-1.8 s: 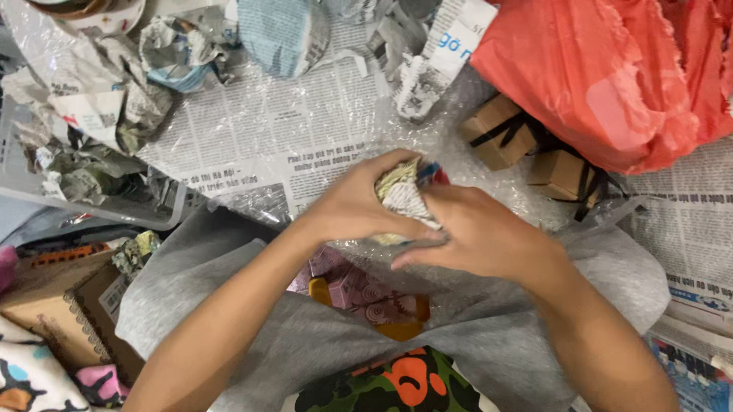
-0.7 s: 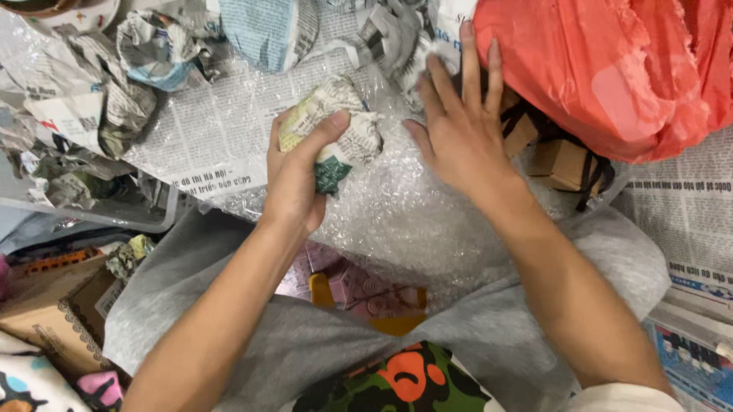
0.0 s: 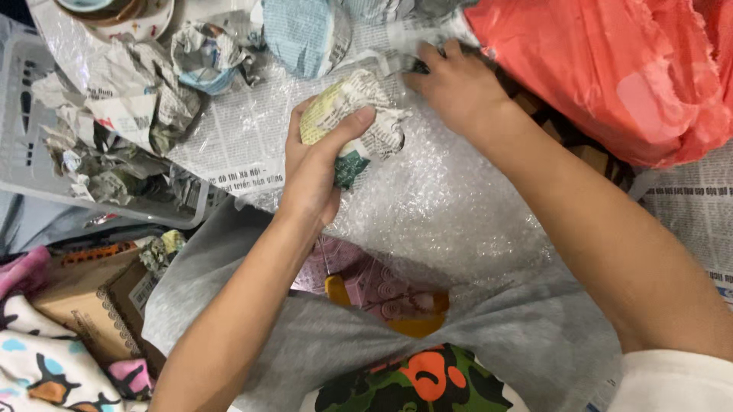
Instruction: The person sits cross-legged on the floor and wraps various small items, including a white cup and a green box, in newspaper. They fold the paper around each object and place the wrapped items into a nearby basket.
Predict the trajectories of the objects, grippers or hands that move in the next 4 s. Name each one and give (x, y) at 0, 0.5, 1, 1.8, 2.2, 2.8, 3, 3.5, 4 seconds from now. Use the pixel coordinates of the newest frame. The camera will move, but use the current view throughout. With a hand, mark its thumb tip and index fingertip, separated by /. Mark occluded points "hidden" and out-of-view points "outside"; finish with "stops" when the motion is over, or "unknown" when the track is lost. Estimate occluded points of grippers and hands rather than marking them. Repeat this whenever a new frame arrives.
yellow-green newspaper-wrapped bundle: (353, 124) (350, 124) (316, 87) (359, 110) (387, 126) (385, 150) (390, 148) (389, 127) (392, 152)
newspaper scrap with blue letters: (435, 37) (462, 60) (417, 71) (453, 95) (442, 119) hidden hidden hidden hidden
left hand: (366, 118)/(335, 96) (363, 116)/(329, 89) (311, 69)/(294, 68) (368, 114)/(361, 76) (400, 141)/(389, 94) (388, 127)/(408, 129) (388, 113)/(404, 112) (369, 95)/(388, 96) (380, 111)/(399, 116)
right hand: (433, 91)/(407, 77) (459, 134)/(409, 83) (442, 116)/(436, 101) (471, 104)/(470, 62) (431, 124)/(435, 115) (392, 202)/(392, 165) (393, 181)/(389, 161) (377, 181)/(384, 145) (374, 174)/(380, 131)

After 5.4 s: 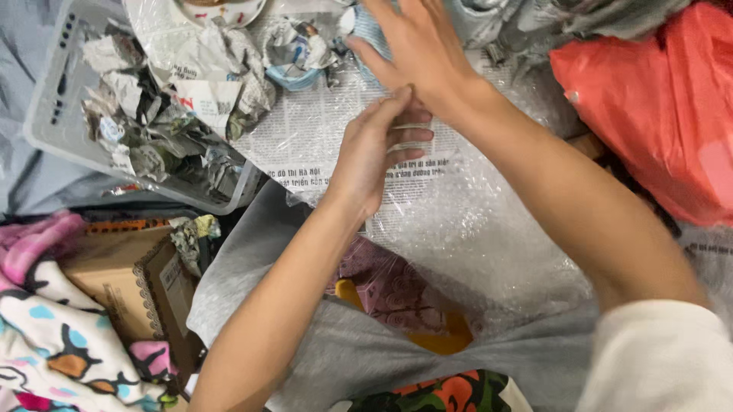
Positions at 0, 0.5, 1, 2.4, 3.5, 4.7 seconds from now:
newspaper sheet with green picture and red lettering: hidden hidden hidden (464, 176) (428, 223) (454, 199)
left hand: (401, 94)/(422, 115) (466, 161)/(469, 155) (474, 171)/(470, 160) (497, 222)/(469, 162) (414, 248)/(423, 235) (457, 270)/(432, 279)
right hand: (357, 40)/(368, 9) outside outside (489, 225)/(501, 174) (460, 307)/(452, 282) (512, 270)/(506, 210)

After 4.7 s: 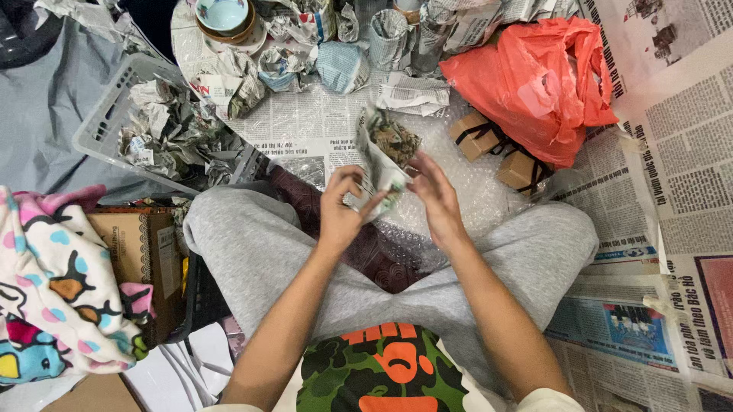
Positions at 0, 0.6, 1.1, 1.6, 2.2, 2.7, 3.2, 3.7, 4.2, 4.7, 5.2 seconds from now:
newspaper sheet with green picture and red lettering: (386, 160) (388, 159) (391, 174) (383, 158) (379, 174) (379, 174) (379, 174) (379, 174) (379, 174) (379, 174) (388, 175)
small pink cup: outside outside outside outside outside outside (246, 43) (384, 140) (387, 135) (387, 160) (384, 169)
left hand: (383, 195)/(363, 200) (341, 173)/(306, 164) (365, 202)/(359, 147) (384, 166)/(388, 129) outside (163, 2)/outside (229, 71)/(237, 65) (369, 146)/(373, 150) (380, 148)/(382, 140) (355, 150)/(339, 144) (344, 159)/(319, 126)
right hand: (417, 181)/(418, 154) (450, 186)/(442, 170) (445, 193)/(437, 174) (417, 167)/(411, 135) (380, 174)/(378, 140) (379, 165)/(377, 133) (385, 164)/(382, 131) (421, 159)/(435, 112) (421, 157)/(430, 122) (389, 179)/(392, 146) (388, 188)/(389, 158)

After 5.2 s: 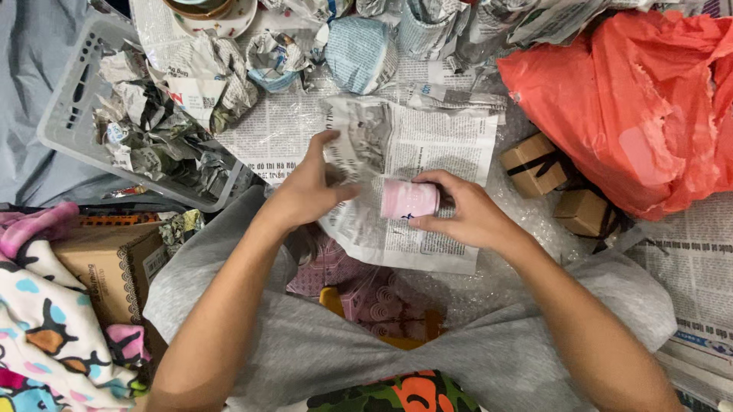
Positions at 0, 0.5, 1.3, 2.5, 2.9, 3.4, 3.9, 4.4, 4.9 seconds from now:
newspaper sheet with green picture and red lettering: (410, 185) (415, 190) (411, 184) (409, 182) (389, 179) (390, 183) (410, 184) (400, 197) (394, 186)
small pink cup: (409, 199) (410, 200) (419, 178) (399, 177) hidden hidden hidden hidden hidden
left hand: (360, 193)/(328, 138) (391, 217)/(357, 130) (369, 189)/(346, 154) (390, 215)/(378, 198) (399, 186)/(394, 162) (379, 173)/(389, 158) (393, 231)/(427, 164) (401, 207)/(401, 185) (397, 209)/(402, 188)
right hand: (413, 227)/(414, 182) (417, 219)/(414, 183) (410, 206)/(424, 154) (458, 161)/(468, 134) (409, 185)/(409, 170) (407, 208)/(408, 181) (433, 191)/(426, 182) (469, 182)/(457, 158) (422, 199)/(428, 179)

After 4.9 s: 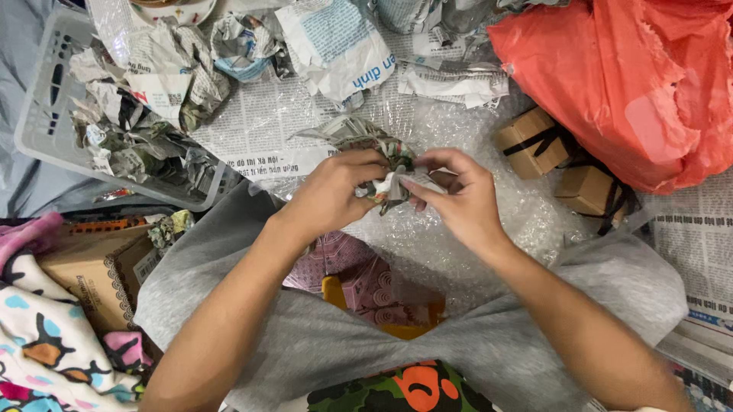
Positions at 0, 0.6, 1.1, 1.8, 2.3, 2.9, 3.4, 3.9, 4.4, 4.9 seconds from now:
newspaper sheet with green picture and red lettering: (387, 172) (386, 170) (397, 161) (426, 174) (401, 228) (389, 197) (431, 186) (429, 170) (440, 185) (425, 215)
left hand: (386, 199)/(390, 176) (400, 186)/(391, 149) (389, 185)/(380, 137) (408, 241)/(403, 151) (407, 216)/(394, 208) (357, 142)/(379, 179) (403, 152)/(423, 186) (448, 179)/(428, 181) (443, 218)/(440, 176) (421, 173)/(423, 195)
right hand: (414, 186)/(420, 165) (408, 197)/(406, 176) (408, 188)/(414, 164) (454, 200)/(437, 169) (421, 231)/(423, 167) (370, 250)/(407, 172) (411, 217)/(425, 154) (422, 213)/(441, 129) (442, 224)/(435, 183) (444, 203)/(410, 178)

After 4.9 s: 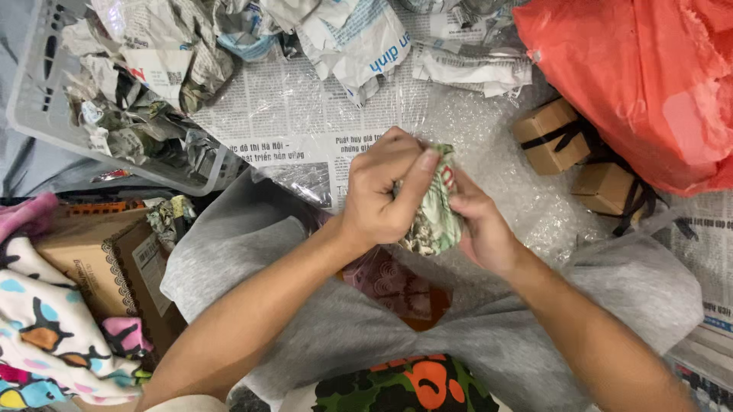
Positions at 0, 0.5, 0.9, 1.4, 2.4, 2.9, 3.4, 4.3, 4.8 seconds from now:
newspaper sheet with green picture and red lettering: (433, 204) (432, 203) (443, 179) (436, 149) hidden hidden hidden hidden hidden
newspaper sheet with blue panel and green photo: hidden hidden hidden hidden outside outside (298, 3) (429, 154) (428, 172)
left hand: (432, 160)/(433, 183) (457, 164)/(442, 109) (454, 229)/(459, 131) (443, 193)/(447, 120) (388, 82)/(370, 35) (359, 94)/(330, 61) (345, 73)/(296, 35) (341, 110)/(342, 100) (360, 149)/(348, 89)
right hand: (453, 191)/(417, 164) (433, 202)/(439, 171) (446, 202)/(454, 182) (438, 185)/(442, 154) unknown

